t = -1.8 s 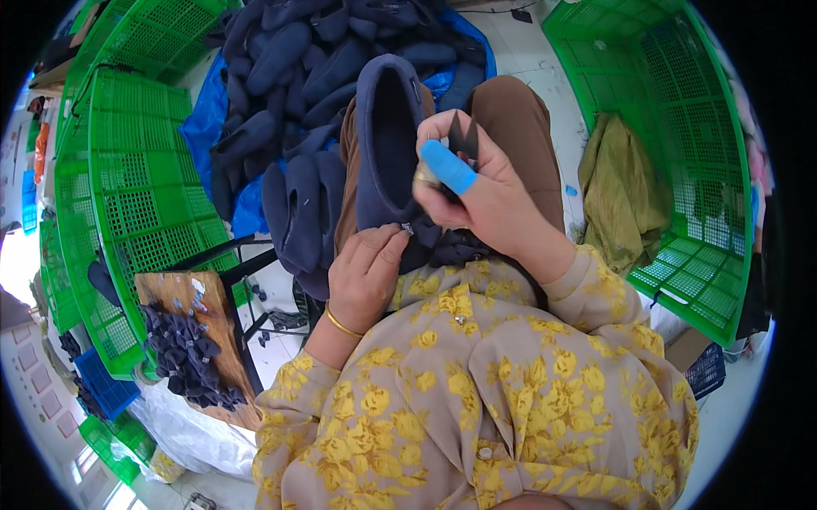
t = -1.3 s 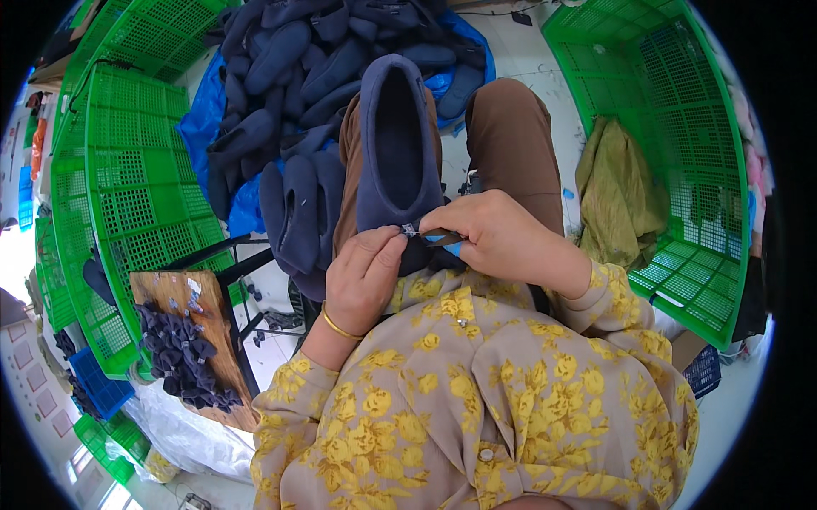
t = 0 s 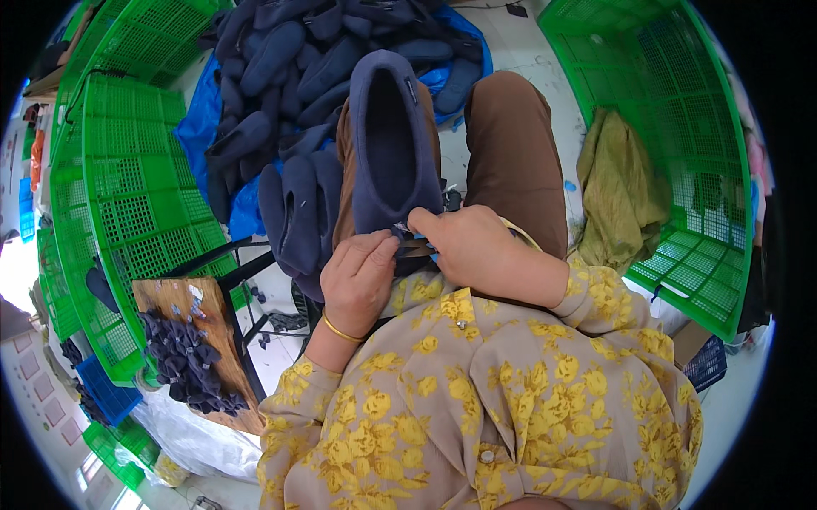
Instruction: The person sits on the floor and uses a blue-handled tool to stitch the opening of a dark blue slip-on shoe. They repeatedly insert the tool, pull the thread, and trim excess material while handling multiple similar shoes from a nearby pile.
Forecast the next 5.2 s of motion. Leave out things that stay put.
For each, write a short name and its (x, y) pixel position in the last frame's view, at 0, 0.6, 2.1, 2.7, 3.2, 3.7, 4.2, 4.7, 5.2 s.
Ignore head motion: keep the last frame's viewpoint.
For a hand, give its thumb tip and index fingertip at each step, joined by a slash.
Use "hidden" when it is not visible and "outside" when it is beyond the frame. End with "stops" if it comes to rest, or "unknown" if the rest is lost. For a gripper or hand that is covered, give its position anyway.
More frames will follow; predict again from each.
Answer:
navy slip-on shoe with bow: (393, 153) (392, 149) (393, 149) (390, 152) (388, 157) (452, 194) (442, 195) (429, 201) (444, 194)
black thread snips: (417, 247) (419, 237) (402, 220) (438, 169) (495, 179) (503, 165) (484, 162) (514, 170) (546, 244)
sewing needle with dark thread: hidden hidden hidden hidden hidden hidden hidden (488, 156) (522, 226)
left hand: (385, 255)/(394, 239) (386, 252)/(396, 236) (388, 249)/(396, 240) (393, 244)/(398, 234) (384, 201)/(386, 195) (461, 194)/(449, 191) (441, 177)/(447, 164) (439, 156)/(445, 147) (447, 144)/(460, 135)
right hand: (437, 252)/(427, 230) (429, 244)/(420, 220) (406, 231)/(392, 216) (403, 185)/(395, 182) (453, 192)/(442, 188) (486, 169)/(481, 145) (481, 167)/(473, 149) (487, 178)/(495, 149) (526, 242)/(529, 228)

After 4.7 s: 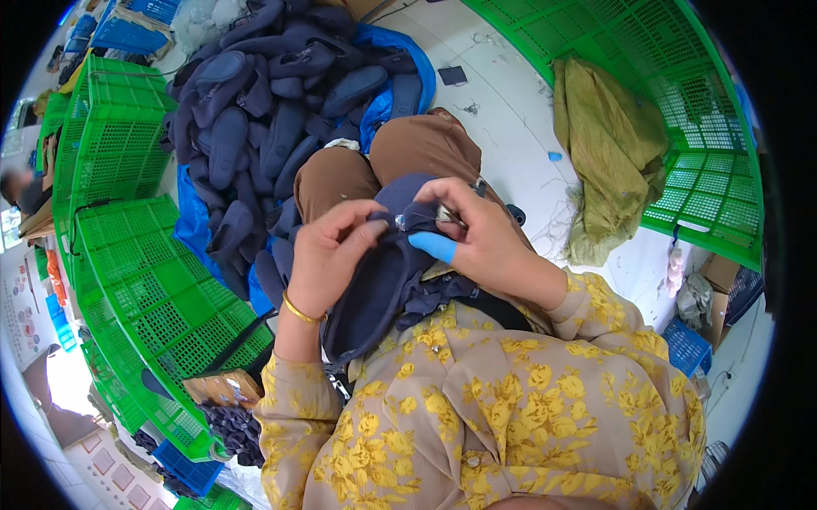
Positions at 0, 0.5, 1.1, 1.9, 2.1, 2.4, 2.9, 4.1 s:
navy slip-on shoe with bow: (379, 274) (387, 266) (390, 267) (406, 256) (410, 253) (412, 252) (416, 248) (419, 251)
black thread snips: (448, 217) (509, 272) (525, 278) (477, 261) (491, 286) (508, 285) (534, 284) (467, 243)
sewing needle with dark thread: (416, 214) (479, 263) hidden hidden hidden hidden hidden (437, 235)
left hand: (374, 229)/(378, 215) (376, 216)/(385, 203) (382, 204)/(381, 219) (431, 163)/(406, 188) (419, 162)/(399, 185) (419, 164)/(394, 176) (421, 232)/(417, 216) (410, 217)/(415, 215)
right hand: (422, 237)/(421, 203) (487, 278)/(487, 263) (497, 277)/(509, 278) (442, 280)/(480, 268) (455, 296)/(494, 285) (455, 308)/(495, 300) (494, 294)/(522, 297) (473, 257)/(450, 246)

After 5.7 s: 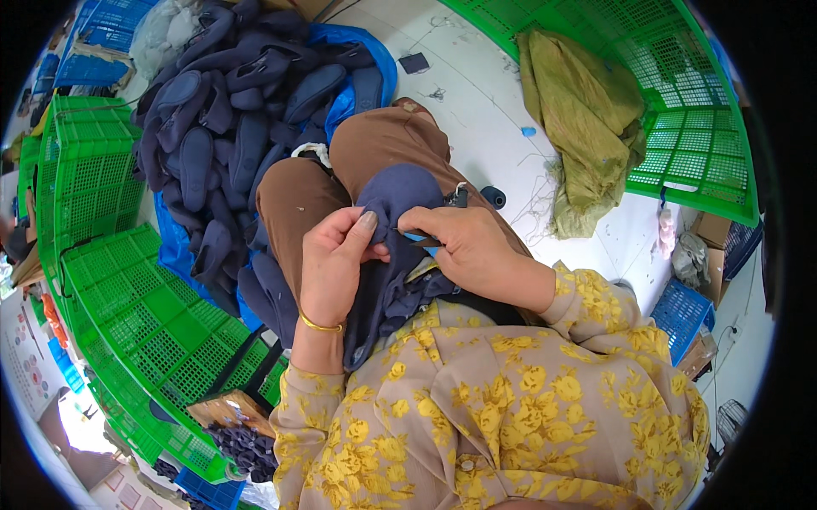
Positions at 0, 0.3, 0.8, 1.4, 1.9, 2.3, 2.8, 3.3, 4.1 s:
black thread snips: (424, 238) (415, 238) (388, 233) (407, 252) (593, 167) (485, 401) (445, 319) (414, 264) (480, 186)
left hand: (371, 214)/(382, 216) (372, 217)/(384, 217) (375, 221)/(389, 214) (385, 218)/(393, 210) (392, 214)/(394, 217) (383, 217)/(377, 220) (384, 249)/(383, 245) (380, 240)/(381, 236) (383, 229)/(363, 237)
right hand: (432, 240)/(409, 231) (424, 242)/(410, 218) (402, 236)/(389, 218) (408, 227)/(388, 223) (483, 184)/(477, 169) (480, 409)/(437, 414) (458, 312)/(415, 313) (430, 242)/(402, 233) (448, 191)/(445, 188)

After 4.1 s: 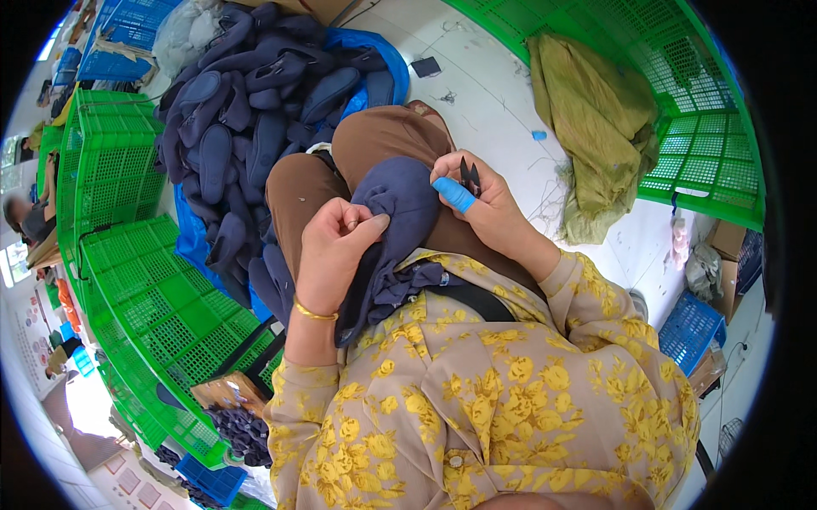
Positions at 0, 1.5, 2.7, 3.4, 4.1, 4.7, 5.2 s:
navy slip-on shoe with bow: (383, 246) (376, 250) (386, 241) (393, 232) (383, 234) (377, 243) (368, 243)
black thread snips: (470, 180) (410, 222) (469, 149) (458, 166) (500, 147) (394, 215) (409, 203)
sewing needle with dark thread: (431, 178) (389, 224) hidden hidden hidden hidden hidden
left hand: (377, 220)/(358, 226) (376, 236)/(376, 234) (371, 234)/(375, 232) (384, 224)/(384, 217) (374, 209)/(372, 206) (373, 207)/(375, 212) (348, 209)/(343, 205)
right hand: (438, 184)/(436, 182) (420, 227)/(401, 220) (437, 149)/(429, 147) (419, 169)/(414, 170) (453, 158)/(450, 145) (426, 231)/(418, 215) (427, 221)/(424, 190)

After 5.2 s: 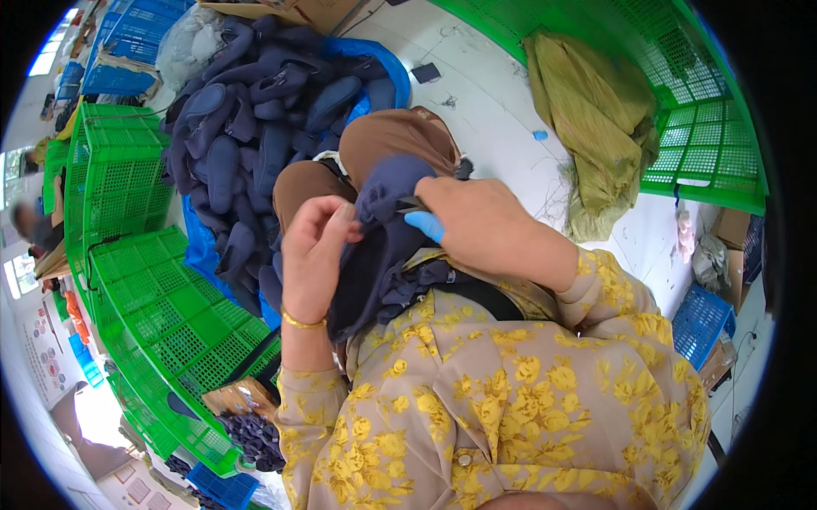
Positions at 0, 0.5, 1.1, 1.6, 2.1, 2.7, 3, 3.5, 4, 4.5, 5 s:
navy slip-on shoe with bow: (375, 245) (342, 243) hidden hidden hidden hidden hidden hidden hidden hidden hidden
plain navy slip-on shoe: hidden hidden (277, 315) (262, 291) (344, 230) stops
black thread snips: (414, 204) (455, 189) (454, 160) (441, 255) (443, 272) (439, 273) (447, 262) (488, 226) (488, 226) (471, 245) (463, 306)
navy fabric bow with silver band: hidden hidden hidden hidden (402, 297) (401, 300) (402, 292) (418, 266) (412, 260) (396, 283) (387, 294)
left hand: (356, 212)/(350, 208) (303, 277)/(298, 269) (235, 333)/(233, 326) (275, 309)/(268, 296) (362, 268)/(361, 256) (361, 280)/(362, 277) (364, 285)/(365, 279) (404, 311)/(387, 274) (376, 288)/(373, 276) (386, 296)/(381, 276) (392, 315)/(369, 275)
right hand: (432, 221)/(428, 192) (436, 195)/(424, 186) (427, 170)/(426, 168) (419, 268)/(415, 254) (431, 287)/(416, 283) (424, 291)/(415, 284) (422, 280)/(416, 272) (453, 248)/(445, 238) (452, 245)/(443, 234) (429, 277)/(415, 246) (435, 295)/(413, 284)

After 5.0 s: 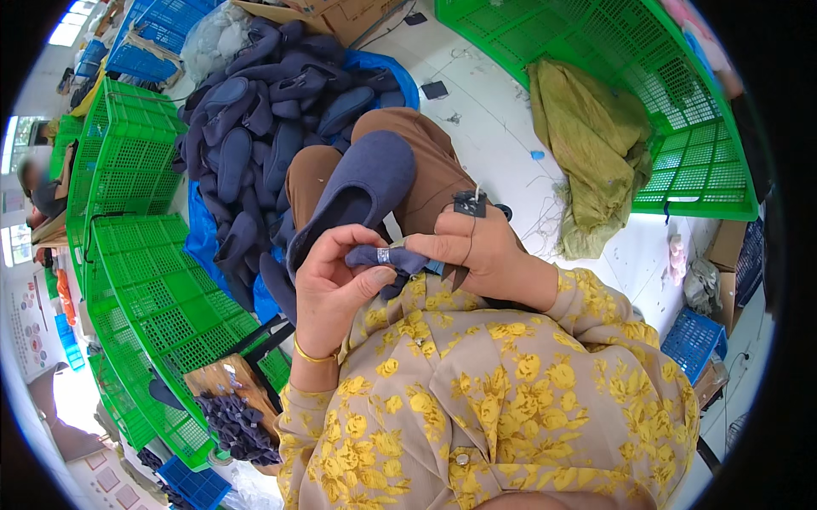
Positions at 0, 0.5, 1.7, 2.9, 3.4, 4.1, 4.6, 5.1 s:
black thread snips: (456, 272) (459, 250) (436, 232) (437, 248) (433, 244) (437, 228) (426, 267) (439, 240)
navy fabric bow with silver band: (386, 258) (394, 263) (388, 242) (393, 284) (391, 281) (383, 237) (385, 260) (389, 268)
left hand: (389, 275)/(371, 236) (384, 271)/(378, 249) (396, 257)/(392, 233) (400, 286)/(395, 269) (399, 287)/(392, 265) (388, 261)/(378, 243) (380, 270)/(375, 243) (368, 278)/(370, 261)
right hand: (430, 263)/(410, 245) (429, 266)/(415, 236) (407, 252)/(399, 243) (409, 264)/(406, 279) (404, 255)/(403, 271) (401, 260)/(400, 239) (430, 265)/(408, 244) (437, 258)/(415, 224)

